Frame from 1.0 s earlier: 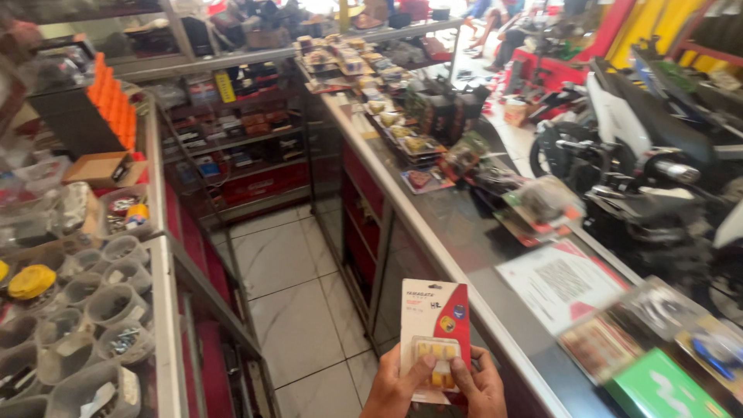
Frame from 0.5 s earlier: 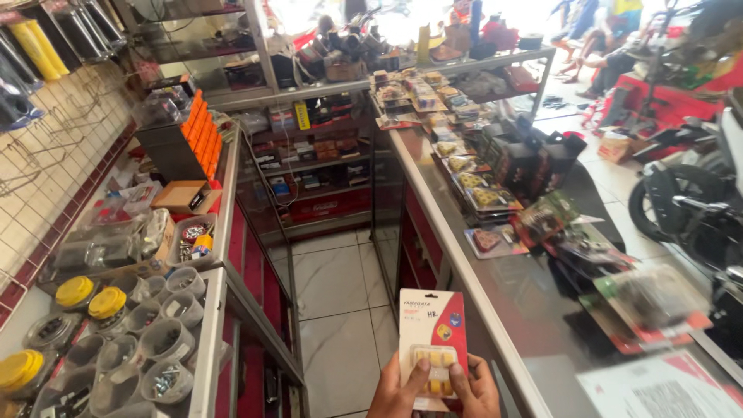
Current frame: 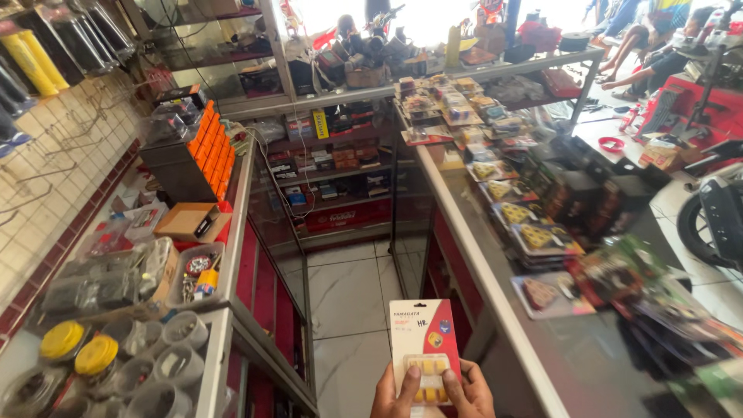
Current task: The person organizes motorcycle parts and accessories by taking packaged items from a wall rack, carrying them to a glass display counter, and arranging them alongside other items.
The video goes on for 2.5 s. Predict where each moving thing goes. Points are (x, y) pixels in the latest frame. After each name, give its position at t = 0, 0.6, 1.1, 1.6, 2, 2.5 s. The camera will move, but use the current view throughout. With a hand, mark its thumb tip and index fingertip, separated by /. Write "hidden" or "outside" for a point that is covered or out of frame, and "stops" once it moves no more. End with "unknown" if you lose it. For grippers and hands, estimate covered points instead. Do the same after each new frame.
red and white blister pack of yellow rollers: (425, 358) (364, 244) (363, 194) (377, 150) (385, 137) (387, 103)
left hand: (415, 363)/(418, 348) (349, 241)/(358, 238) (351, 190)/(358, 193) (366, 139)/(371, 143) (375, 124)/(377, 131) (372, 91)/(375, 97)
right hand: (449, 370)/(446, 359) (383, 256)/(385, 254) (378, 204)/(379, 204) (390, 164)/(391, 163) (397, 150)/(399, 151) (394, 118)/(400, 120)

